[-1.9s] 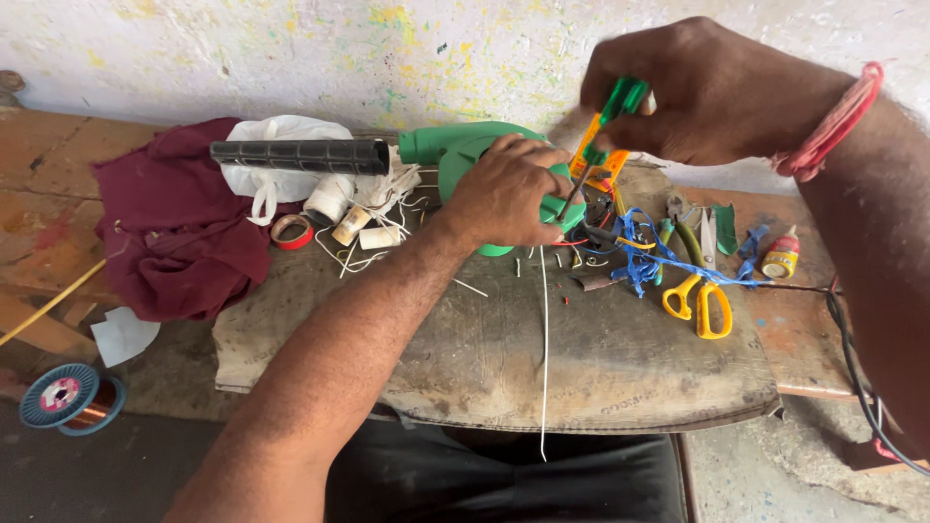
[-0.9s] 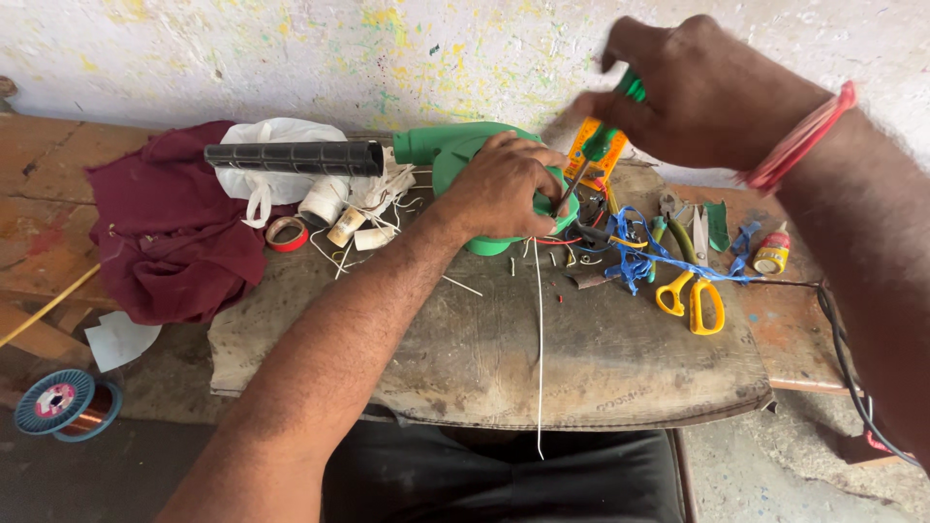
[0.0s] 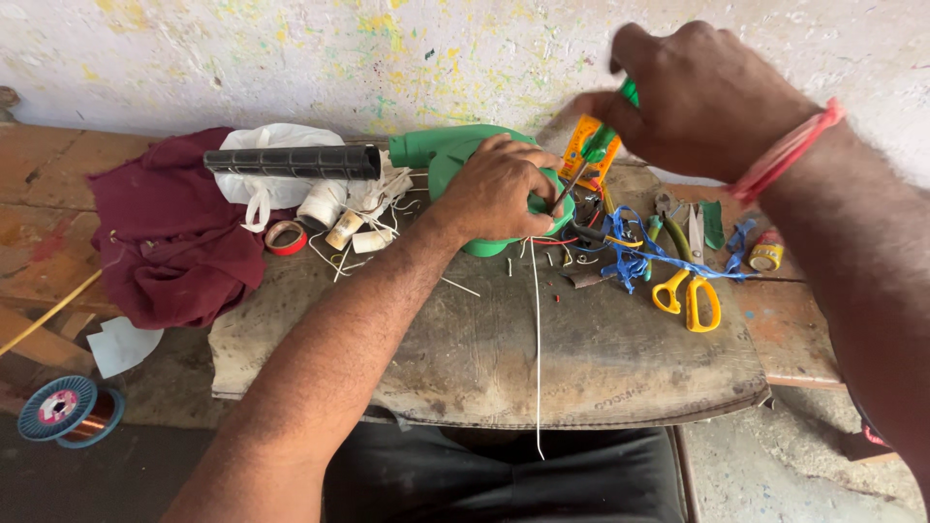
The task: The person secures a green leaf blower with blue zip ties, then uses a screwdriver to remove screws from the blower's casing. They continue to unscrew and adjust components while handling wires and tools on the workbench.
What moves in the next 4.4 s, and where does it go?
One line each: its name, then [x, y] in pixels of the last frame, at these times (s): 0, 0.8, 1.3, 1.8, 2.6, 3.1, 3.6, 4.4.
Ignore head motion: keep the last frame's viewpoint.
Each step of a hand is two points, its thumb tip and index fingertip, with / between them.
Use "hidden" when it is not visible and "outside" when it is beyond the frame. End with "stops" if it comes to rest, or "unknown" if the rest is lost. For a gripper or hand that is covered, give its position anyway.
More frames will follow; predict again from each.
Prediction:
green leaf blower casing: [469, 166] [475, 165] [482, 168] [494, 175] stops
green-handled screwdriver: [597, 144] [737, 204] [715, 213] [701, 222] [694, 223] stops
left hand: [551, 222]/[543, 215] [548, 227]/[552, 222] [546, 227]/[561, 224] [565, 215]/[563, 219] [573, 224]/[563, 212] [563, 223]/[565, 215] [575, 222]/[571, 208] [563, 215]/[557, 206]
right hand: [600, 113]/[613, 79] [747, 220]/[750, 201] [724, 239]/[712, 228] [717, 241]/[704, 229] stops

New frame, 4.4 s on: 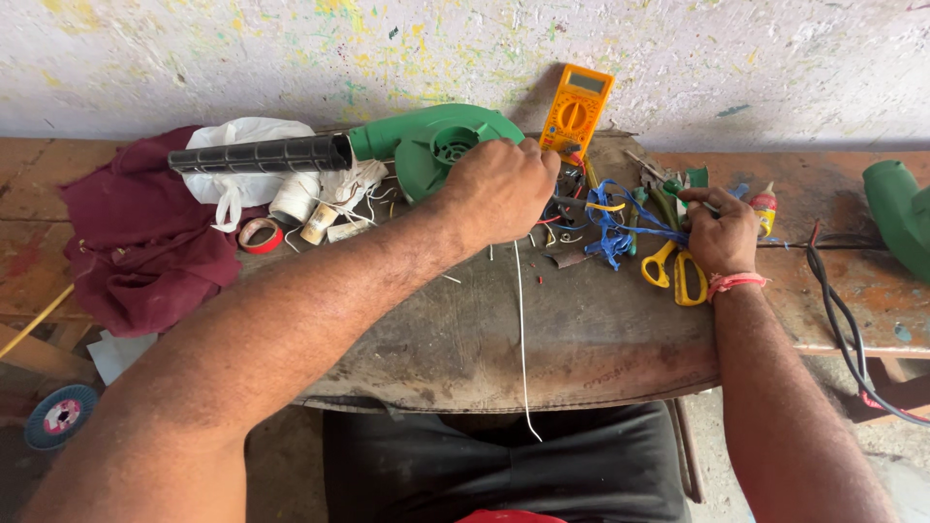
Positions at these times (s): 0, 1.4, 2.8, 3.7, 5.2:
green leaf blower casing: [450, 151] [450, 151] [465, 176] [450, 184] [436, 193]
green-handled screwdriver: [673, 187] [673, 186] [672, 185] [679, 185] [655, 75]
left hand: [530, 187]/[523, 179] [550, 191]/[560, 160] [490, 170]/[457, 108] [446, 146]/[395, 193] [522, 213]/[516, 134]
right hand: [696, 203]/[685, 193] [696, 203]/[683, 193] [693, 200]/[687, 190] [698, 195]/[693, 187] [699, 54]/[711, 32]

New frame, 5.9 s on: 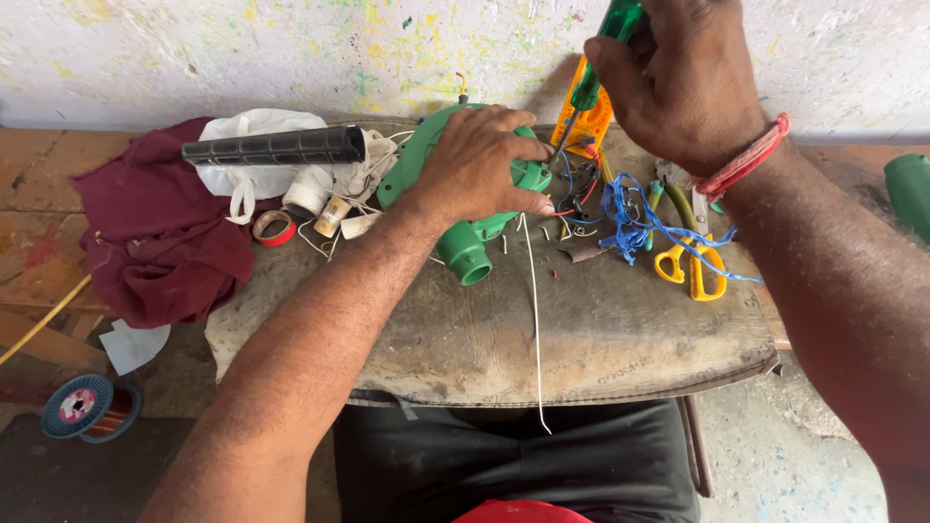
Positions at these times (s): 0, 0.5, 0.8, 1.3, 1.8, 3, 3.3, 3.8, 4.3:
green-handled screwdriver: [590, 84] [594, 85] [594, 97] [580, 108] [582, 111] [567, 92] [574, 92] [567, 95] [566, 101]
left hand: [548, 221]/[545, 157] [549, 220]/[545, 161] [547, 219]/[545, 160] [533, 211]/[546, 159] stops
right hand: [606, 48]/[620, 18] [594, 54]/[632, 36] [560, 67]/[619, 43] outside/[602, 56] outside/[587, 48] [563, 81]/[565, 34] [558, 73]/[578, 42] [568, 78]/[567, 55] [563, 85]/[561, 60]

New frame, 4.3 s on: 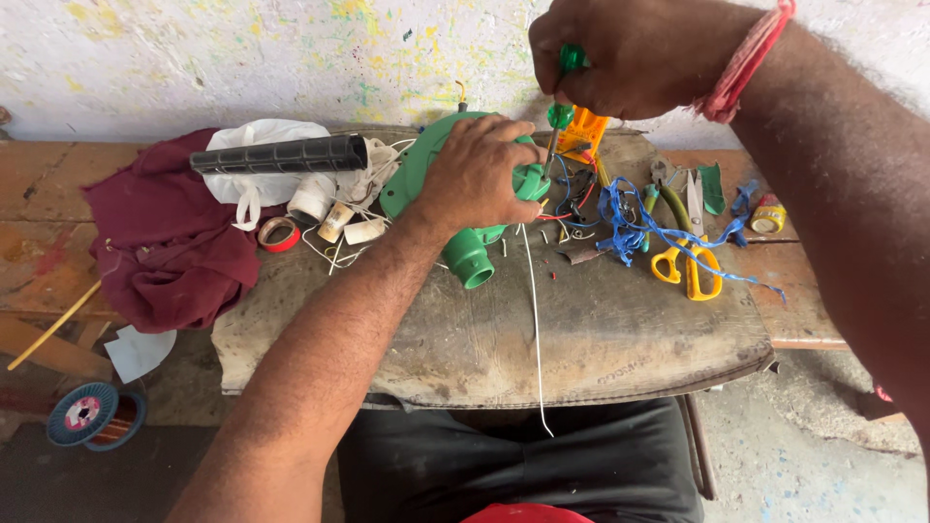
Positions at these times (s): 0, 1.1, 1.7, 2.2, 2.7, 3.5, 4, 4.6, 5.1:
green-handled screwdriver: [561, 109] [569, 104] [571, 105] [560, 115] [570, 102] [576, 112] [622, 114] [691, 193] [674, 202]
left hand: [529, 211]/[538, 161] [531, 210]/[538, 160] [534, 209]/[540, 160] [536, 209]/[540, 159] [535, 208]/[539, 158] [548, 186]/[541, 160] [554, 173]/[549, 168] [562, 182]/[550, 174] [560, 181]/[553, 166]
right hand: [558, 94]/[555, 70] [546, 69]/[580, 40] [561, 87]/[566, 66] [560, 103]/[552, 89] [572, 96]/[562, 52] [585, 111]/[571, 80] [679, 116]/[665, 101] [719, 196]/[722, 200] [697, 202]/[709, 206]

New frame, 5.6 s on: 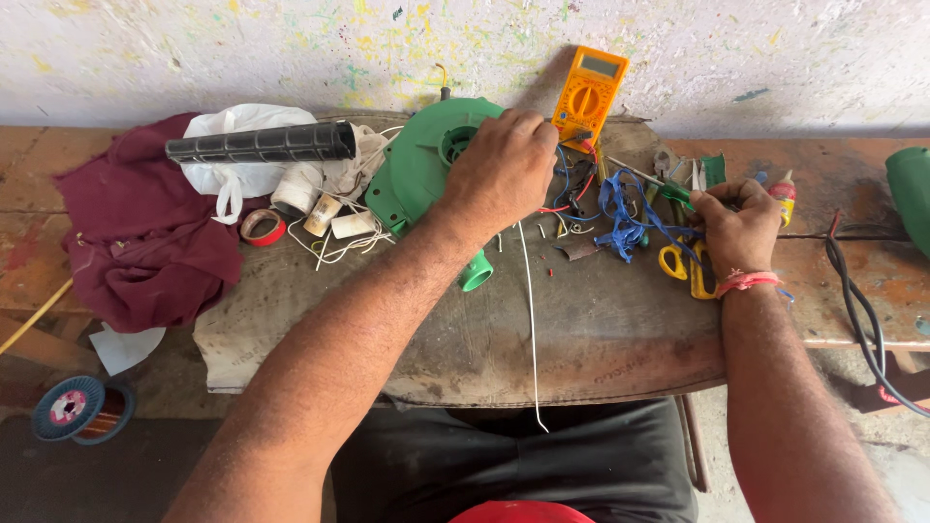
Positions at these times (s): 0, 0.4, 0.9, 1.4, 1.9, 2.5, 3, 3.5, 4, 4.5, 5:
green leaf blower casing: [440, 171] [442, 169] [455, 171] [458, 200] [462, 195] [456, 196] [453, 198] [433, 178] stops
green-handled screwdriver: [673, 192] [674, 191] [671, 190] [669, 188] [720, 174] [712, 16] [682, 60] [647, 54] [650, 17] [618, 60] [620, 85]
tangled blue plastic twine: [623, 219] [623, 219] [623, 219] [623, 219] [623, 219] [623, 219] [623, 219] [613, 233] [614, 219] [600, 204] [616, 244]
left hand: [556, 159]/[545, 148] [560, 168]/[547, 163] [579, 236]/[578, 237] [554, 175]/[551, 122] [530, 180]/[507, 107] [525, 163]/[500, 102] [523, 160]/[506, 107] [615, 208]/[603, 174] [597, 148]/[606, 111] [576, 120]/[582, 116] [617, 165]/[643, 134]
right hand: [697, 193]/[706, 197] [697, 194]/[705, 198] [696, 191]/[705, 195] [688, 197]/[703, 193] [740, 176]/[754, 175] [792, 26]/[769, 21] [688, 68]/[699, 53] [658, 26]/[665, 3] [662, 62]/outside [634, 95]/[643, 56] [645, 119]/[654, 84]

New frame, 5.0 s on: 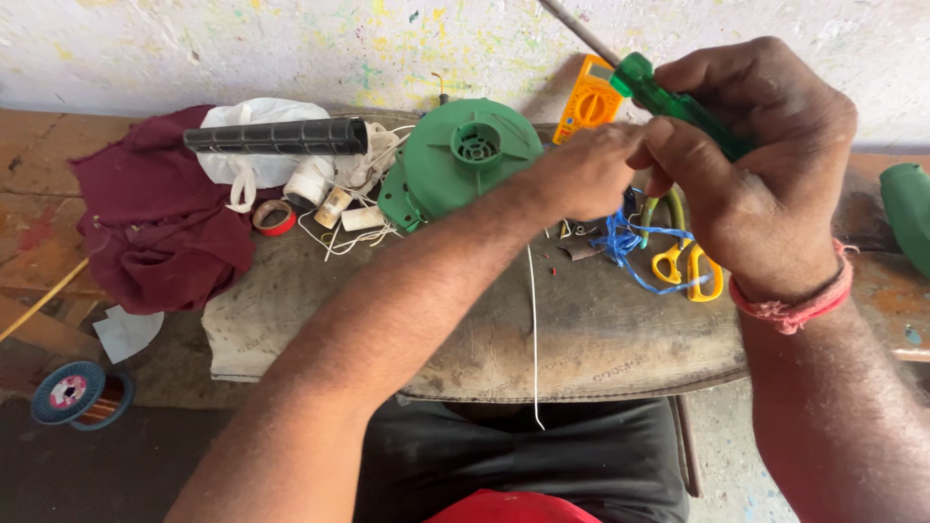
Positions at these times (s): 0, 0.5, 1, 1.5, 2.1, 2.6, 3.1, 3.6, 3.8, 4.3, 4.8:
green leaf blower casing: [462, 167] [483, 182] [476, 177] [476, 175] [480, 179] [484, 177] [483, 190] stops
green-handled screwdriver: [644, 84] [646, 93] [653, 127] [539, 130] [539, 122] [522, 147] [517, 139] [528, 123] [525, 126] [513, 137] [503, 128]
tangled blue plastic twine: [629, 240] [614, 221] stops
left hand: [628, 167]/[655, 138] [519, 137]/[490, 95] [519, 138]/[485, 97] [518, 138]/[483, 96] [508, 142]/[481, 95] [512, 142]/[486, 94] [509, 159]/[489, 101] [517, 146]/[488, 99] [518, 144]/[486, 107] [503, 143]/[481, 101] [491, 158]/[487, 104]
right hand: [666, 118]/[676, 85] [655, 107]/[684, 77] [661, 106]/[709, 58] [539, 96]/[572, 29] [505, 130]/[532, 59] [505, 60]/[525, 81] [509, 30]/[510, 131] outside/[530, 112] outside/[518, 90] [491, 34]/[495, 78] [496, 135]/[498, 111]

